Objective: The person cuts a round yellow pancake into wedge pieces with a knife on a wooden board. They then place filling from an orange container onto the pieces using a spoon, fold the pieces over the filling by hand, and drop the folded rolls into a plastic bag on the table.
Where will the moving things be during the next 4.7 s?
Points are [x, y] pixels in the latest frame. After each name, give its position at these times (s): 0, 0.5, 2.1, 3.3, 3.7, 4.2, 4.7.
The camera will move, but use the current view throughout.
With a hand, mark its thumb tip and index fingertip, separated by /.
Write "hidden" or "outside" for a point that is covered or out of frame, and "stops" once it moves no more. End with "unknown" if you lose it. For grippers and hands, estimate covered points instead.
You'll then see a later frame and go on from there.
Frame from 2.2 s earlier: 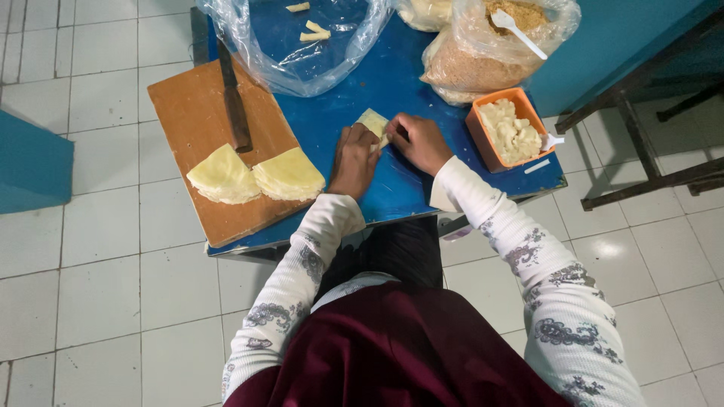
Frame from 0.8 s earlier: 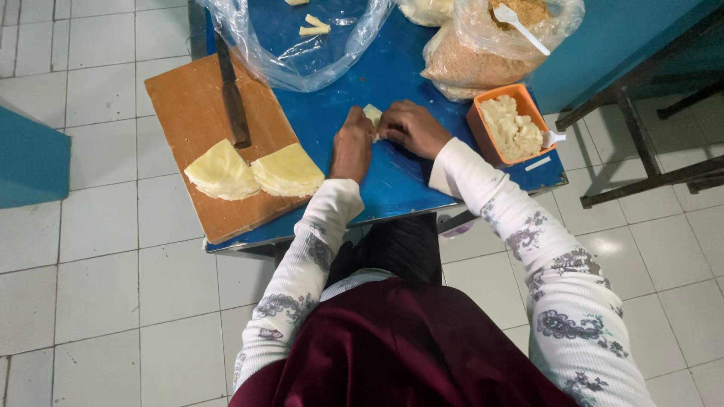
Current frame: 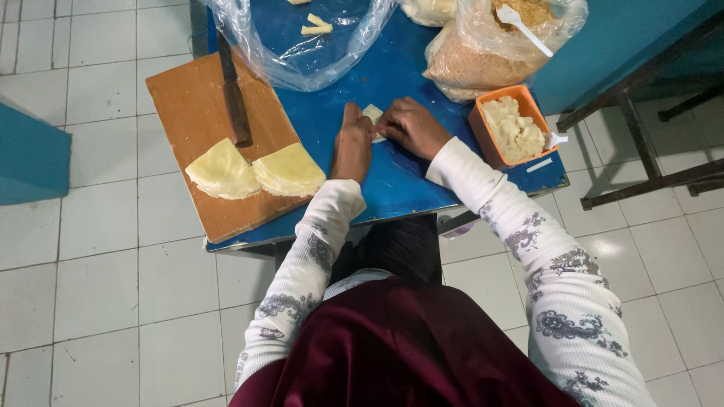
white plastic spoon: [523, 29] [523, 29] hidden [531, 25] [397, 112] [385, 125] [505, 31]
yellow pancake piece: [374, 122] [373, 120] [329, 50] stops
left hand: [367, 133]/[369, 134] [369, 138]/[371, 128] [362, 152]/[366, 134] [357, 135]/[357, 128] [358, 133]/[349, 123] [361, 128]/[348, 118] [370, 126]/[357, 112]
right hand: [380, 132]/[381, 127] [382, 132]/[383, 126] outside [544, 28]/[538, 23] [414, 115]/[404, 114] [406, 123]/[403, 120] [527, 50]/[526, 54]

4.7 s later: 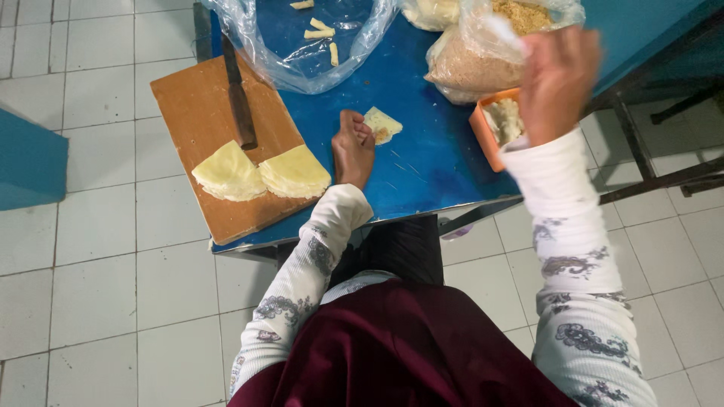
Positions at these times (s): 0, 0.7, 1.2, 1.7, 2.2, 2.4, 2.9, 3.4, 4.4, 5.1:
white plastic spoon: [509, 36] [525, 39] stops
left hand: [375, 129]/[362, 115] [382, 148]/[372, 122] [392, 150]/[385, 122] [385, 150]/[374, 127] [385, 150]/[380, 130] [385, 148]/[381, 130] [372, 123]/[378, 122] [371, 121]/[373, 122] [370, 134]/[373, 125] [364, 135]/[353, 122]
right hand: [531, 55]/[530, 59] [400, 127]/[403, 121] [397, 126]/[400, 121] [395, 133]/[393, 126] [386, 122]/[388, 117] [384, 119]/[388, 114] [382, 131]/[383, 126] [380, 131]/[381, 125] [378, 131]/[381, 124] [381, 126]/[370, 111]

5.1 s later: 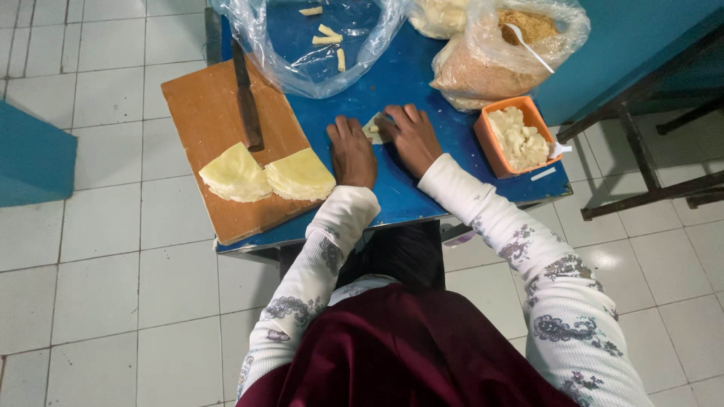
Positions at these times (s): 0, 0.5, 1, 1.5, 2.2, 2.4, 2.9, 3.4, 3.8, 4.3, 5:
white plastic spoon: [529, 49] [529, 49] [529, 49] [529, 49] [527, 50] [527, 47] [537, 46] [502, 71] [398, 169] [396, 167] [544, 31]
yellow pancake piece: [374, 122] [373, 118] [377, 84] [326, 58] stops
yellow pancake piece: [376, 136] [376, 136] [376, 136] [404, 126] [380, 168] stops
left hand: [367, 140]/[356, 127] [360, 136]/[353, 126] [363, 125]/[361, 122] [402, 132]/[394, 111] [367, 178]/[359, 141] [367, 178]/[356, 137] [364, 176]/[350, 140] [361, 180]/[349, 147] [358, 177]/[350, 147] [361, 175]/[350, 143] [366, 173]/[360, 144]
right hand: [384, 132]/[373, 117] [378, 121]/[353, 83] [376, 71]/[369, 51] [530, 21]/[530, 22] [544, 47]/[539, 49] [546, 44]/[540, 45] [559, 48]/[550, 47] [528, 82]/[518, 76] [413, 166]/[410, 162] [419, 174]/[406, 164] [564, 47]/[555, 45]

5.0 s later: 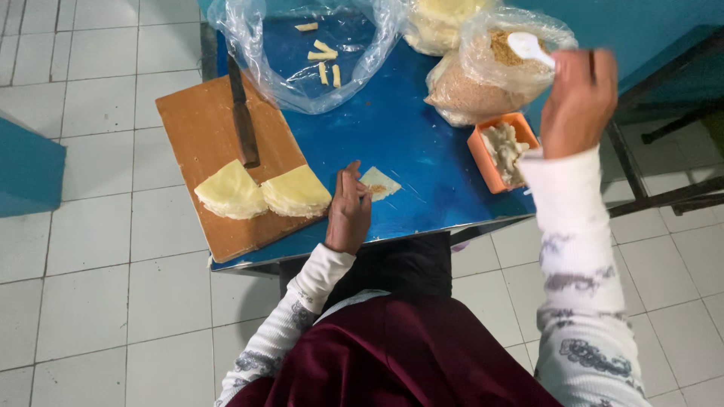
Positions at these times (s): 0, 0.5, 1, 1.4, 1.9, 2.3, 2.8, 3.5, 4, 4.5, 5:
white plastic spoon: [539, 53] [521, 69] stops
yellow pancake piece: [379, 184] [380, 184] [376, 185] [374, 185] [375, 181] [375, 178] [375, 180] [373, 178] [370, 163] [343, 117] [309, 61]
left hand: [365, 190]/[359, 162] [374, 200]/[366, 177] [377, 203]/[370, 180] [378, 205]/[371, 186] [361, 189]/[369, 181] [371, 187]/[369, 185] [371, 180]/[369, 179] [365, 181]/[368, 173] [313, 231]/[314, 217] [285, 230]/[272, 223] [312, 215]/[294, 197]
right hand: [558, 70]/[549, 67] [401, 190]/[406, 178] [391, 189]/[387, 182] [386, 190]/[387, 185] [382, 180]/[382, 176] [384, 192]/[382, 182] [379, 185]/[382, 179] [389, 187]/[375, 170] [386, 167]/[369, 133] [331, 115]/[327, 93] [316, 197]/[317, 173]

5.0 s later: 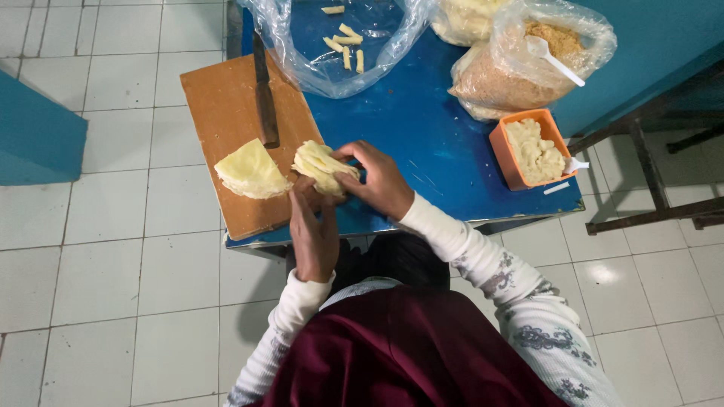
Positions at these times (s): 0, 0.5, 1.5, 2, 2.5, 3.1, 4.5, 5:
stack of yellow pancake wedges: [324, 167] [368, 155] [356, 155] [373, 157] [384, 167] [382, 165] [384, 174] [379, 177]
left hand: [328, 198]/[311, 179] [370, 162]/[348, 144] [345, 164]/[328, 152] [368, 161]/[352, 148] [383, 168]/[362, 151] [382, 164]/[361, 148] [392, 174]/[367, 154] [377, 173]/[358, 162]
right hand: [333, 180]/[335, 156] [381, 161]/[387, 150] [402, 136]/[399, 124] [386, 166]/[392, 158] [409, 151]/[407, 155] [416, 149]/[409, 153] [400, 174]/[398, 163] [409, 161]/[395, 160]

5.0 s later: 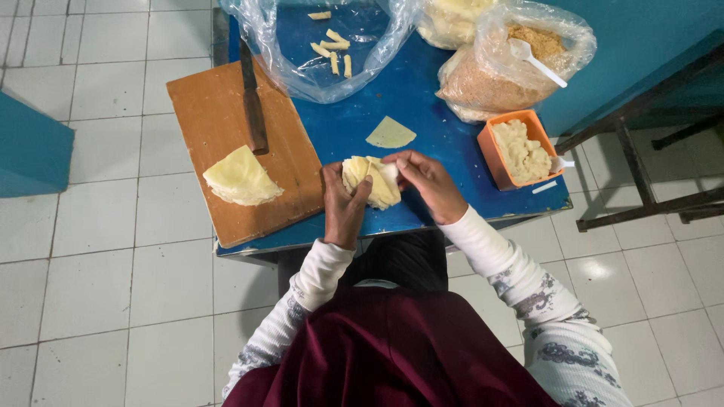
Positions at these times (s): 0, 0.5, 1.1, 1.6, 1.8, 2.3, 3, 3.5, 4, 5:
stack of yellow pancake wedges: [370, 181] [371, 180] [353, 178] [339, 167] [341, 165] [360, 173] [366, 173] [365, 178] [345, 173] [367, 175]
yellow pancake piece: [388, 173] [381, 171] [418, 111] [387, 132] [387, 130] [391, 131] [391, 131] [391, 131] [391, 131] hidden
yellow pancake piece: hidden hidden hidden hidden hidden hidden [388, 153] [401, 161] [390, 138] [392, 135]
left hand: [367, 178]/[348, 167] [375, 182]/[352, 168] [347, 178]/[329, 163] [330, 169]/[314, 161] [330, 165]/[315, 157] [355, 170]/[338, 161] [356, 169]/[341, 162] [355, 173]/[342, 162] [329, 173]/[319, 163] [357, 171]/[344, 163]
right hand: [399, 164]/[385, 164] [376, 186]/[384, 174] [418, 124]/[419, 121] [390, 153]/[390, 146] [387, 154]/[386, 144] [371, 167]/[375, 161] [420, 138]/[400, 144] [416, 152]/[410, 149] [395, 155]/[395, 149] [380, 162]/[383, 158]

